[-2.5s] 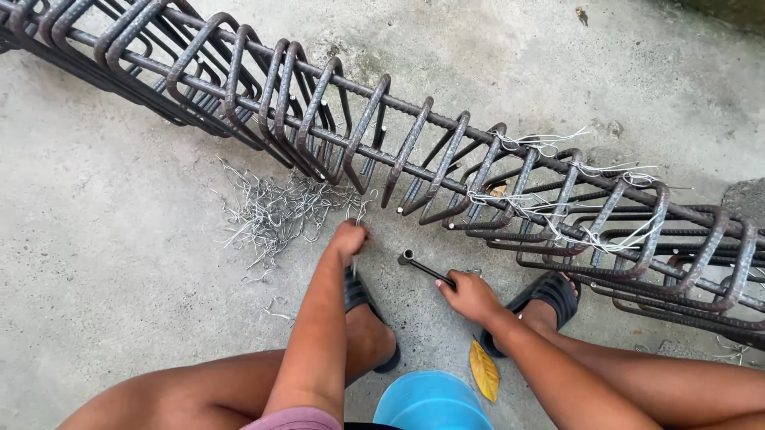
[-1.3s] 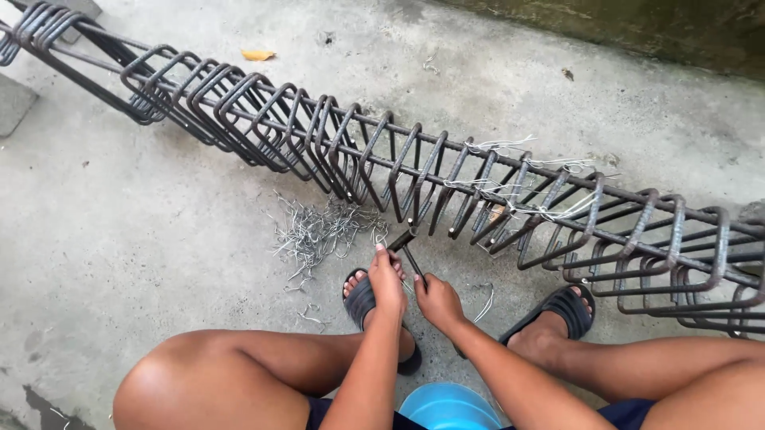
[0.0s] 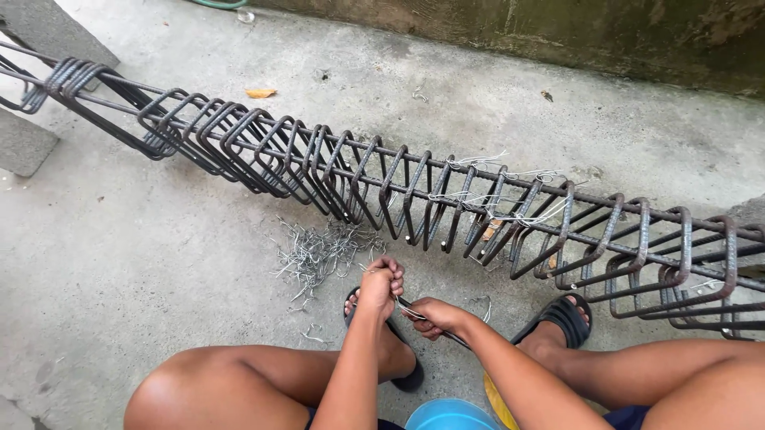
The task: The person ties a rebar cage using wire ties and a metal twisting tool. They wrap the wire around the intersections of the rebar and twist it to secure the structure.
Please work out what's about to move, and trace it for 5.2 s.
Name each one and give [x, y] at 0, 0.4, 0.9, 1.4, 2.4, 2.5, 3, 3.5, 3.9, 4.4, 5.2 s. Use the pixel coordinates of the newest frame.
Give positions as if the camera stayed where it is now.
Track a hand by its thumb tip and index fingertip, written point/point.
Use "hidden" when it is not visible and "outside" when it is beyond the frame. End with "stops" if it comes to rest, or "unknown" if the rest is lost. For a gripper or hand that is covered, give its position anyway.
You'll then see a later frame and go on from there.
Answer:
T-shaped metal twisting tool: [418, 314] [424, 314] [425, 283] [457, 287] [436, 291] [437, 289] [434, 293] [436, 293] [434, 287] [435, 294] [452, 284]
bent silver tie wire: [396, 295] [399, 295] [407, 282] [409, 301] [417, 307] [416, 305] [415, 310] [416, 309] [415, 308] [414, 308] [411, 297]
left hand: [397, 279]/[392, 266] [405, 276]/[409, 273] [407, 278]/[414, 280] [406, 294]/[416, 300] [414, 306]/[425, 312] [414, 305]/[425, 312] [412, 309]/[423, 316] [411, 308]/[422, 314] [411, 307]/[421, 313] [409, 307]/[420, 312] [409, 296]/[414, 297]
right hand: [406, 316]/[417, 317] [415, 311]/[427, 315] [423, 294]/[430, 303] [456, 299]/[463, 308] [441, 300]/[452, 310] [439, 300]/[452, 309] [441, 302]/[454, 312] [441, 300]/[453, 308] [438, 295]/[449, 304] [442, 302]/[454, 311] [454, 295]/[463, 307]

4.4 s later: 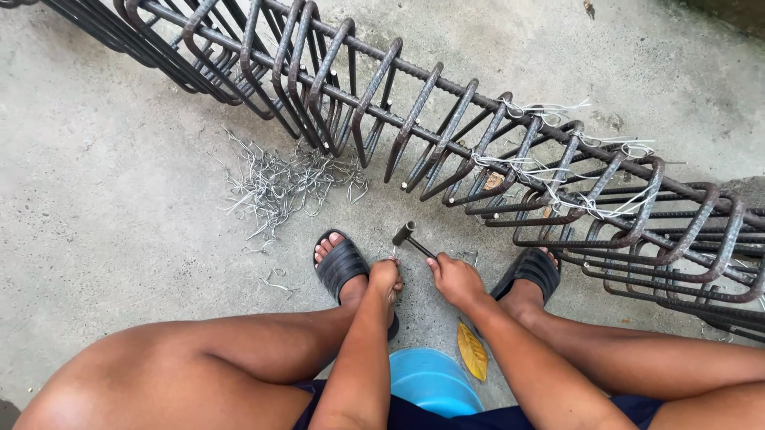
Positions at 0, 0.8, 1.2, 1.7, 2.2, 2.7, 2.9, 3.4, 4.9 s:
T-shaped metal twisting tool: [423, 250] [444, 241] [438, 244] [420, 243] [420, 240] [415, 243] [415, 245] [422, 234] [443, 240]
left hand: [388, 256]/[399, 263] [388, 245]/[393, 245] [396, 246]/[408, 250] [397, 250]/[408, 253] [397, 252]/[408, 256] [399, 252]/[410, 256] [399, 252]/[410, 256] [399, 251]/[410, 257] [388, 245]/[396, 251]
right hand: [432, 261]/[441, 270] [445, 255]/[452, 266] [442, 256]/[446, 267] [429, 255]/[436, 265] [426, 251]/[433, 261] [424, 256]/[432, 263] [426, 256]/[435, 264] [427, 249]/[435, 258] [448, 253]/[447, 265]

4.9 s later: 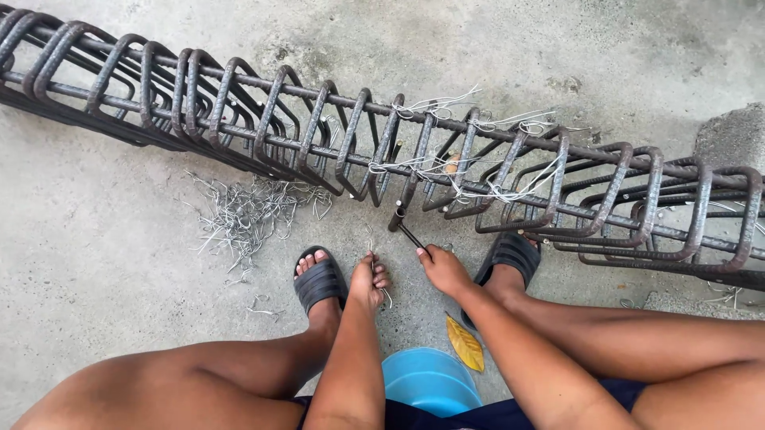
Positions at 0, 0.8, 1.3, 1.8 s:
T-shaped metal twisting tool: [415, 240] [413, 244] [411, 246] [399, 255]
left hand: [366, 253]/[374, 258] [380, 255]/[384, 262] stops
right hand: [421, 253]/[425, 264] [418, 257]/[424, 267] [416, 257]/[423, 268] [407, 268]/[420, 278]

